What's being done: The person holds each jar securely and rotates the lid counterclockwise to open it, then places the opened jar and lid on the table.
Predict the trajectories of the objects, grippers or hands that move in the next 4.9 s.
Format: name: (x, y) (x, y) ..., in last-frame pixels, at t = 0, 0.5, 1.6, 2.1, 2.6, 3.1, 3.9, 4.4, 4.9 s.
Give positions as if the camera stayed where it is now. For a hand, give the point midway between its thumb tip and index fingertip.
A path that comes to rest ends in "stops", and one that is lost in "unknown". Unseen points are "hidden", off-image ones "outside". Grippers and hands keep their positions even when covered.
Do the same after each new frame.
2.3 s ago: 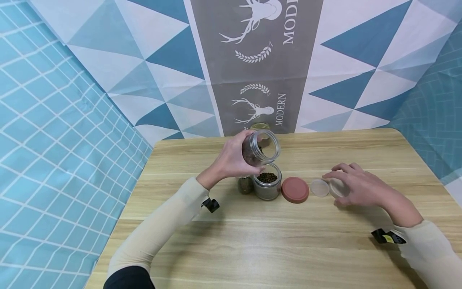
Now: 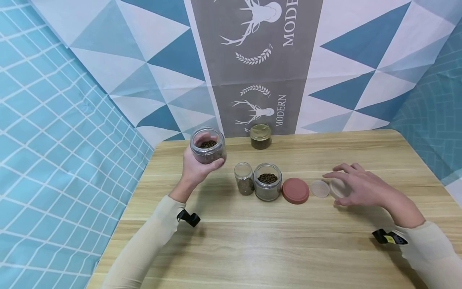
wide clear glass jar of coffee beans: (208, 147) (212, 153) (220, 169) (221, 172) (222, 173) (222, 174) (222, 176) stops
left hand: (212, 147) (215, 154) (222, 171) (223, 174) (223, 176) (224, 177) (224, 180) (224, 179) (219, 169)

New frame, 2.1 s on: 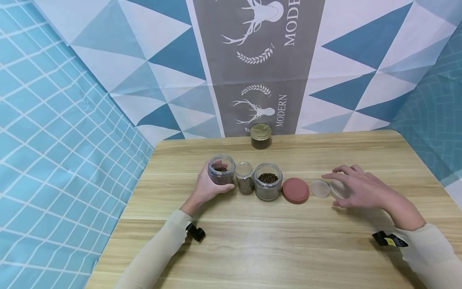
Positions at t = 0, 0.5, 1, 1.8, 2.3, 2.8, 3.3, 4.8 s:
left hand: (223, 173) (224, 176) (224, 176) (224, 180) (224, 179) (220, 168) (215, 158) (215, 163)

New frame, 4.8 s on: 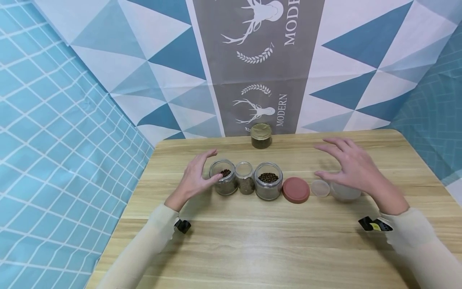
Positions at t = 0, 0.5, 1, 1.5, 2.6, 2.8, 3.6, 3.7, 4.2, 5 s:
right hand: (314, 161) (303, 154) (282, 144) (267, 138) (253, 129) (252, 130) (248, 138) (248, 139) (249, 142) (252, 143)

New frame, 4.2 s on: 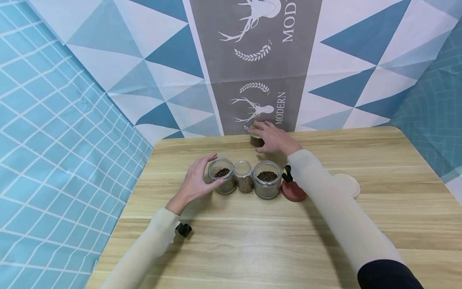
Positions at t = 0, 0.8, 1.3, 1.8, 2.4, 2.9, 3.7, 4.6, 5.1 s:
small jar with gold lid: (258, 136) (260, 138) (261, 140) (261, 141) (261, 132) (262, 127) (262, 130) (266, 134) (266, 141)
right hand: (248, 140) (251, 142) (252, 142) (251, 144) (252, 136) (251, 129) (252, 130) (256, 134) (256, 141)

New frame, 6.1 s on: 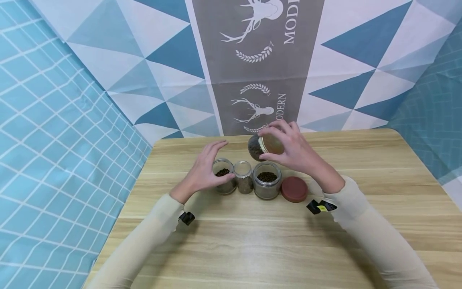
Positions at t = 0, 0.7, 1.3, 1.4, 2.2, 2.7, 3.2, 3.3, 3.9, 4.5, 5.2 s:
small jar with gold lid: (265, 146) (262, 150) (259, 153) (260, 153) (259, 154) (257, 151) (258, 154) stops
left hand: (227, 158) (245, 150) (255, 150) (255, 151) (254, 153) (253, 151) (254, 154) stops
right hand: (256, 146) (254, 151) (251, 154) (251, 155) (248, 156) (251, 149) (248, 150) (248, 150) (249, 157) (253, 163) (253, 147)

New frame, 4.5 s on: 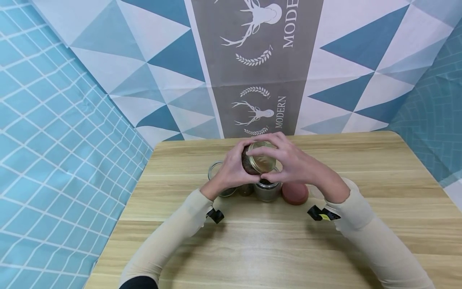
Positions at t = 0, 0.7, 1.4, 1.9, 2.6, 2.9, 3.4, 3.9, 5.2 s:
right hand: (253, 165) (252, 149) (251, 155) (250, 159) (253, 160) (252, 154) stops

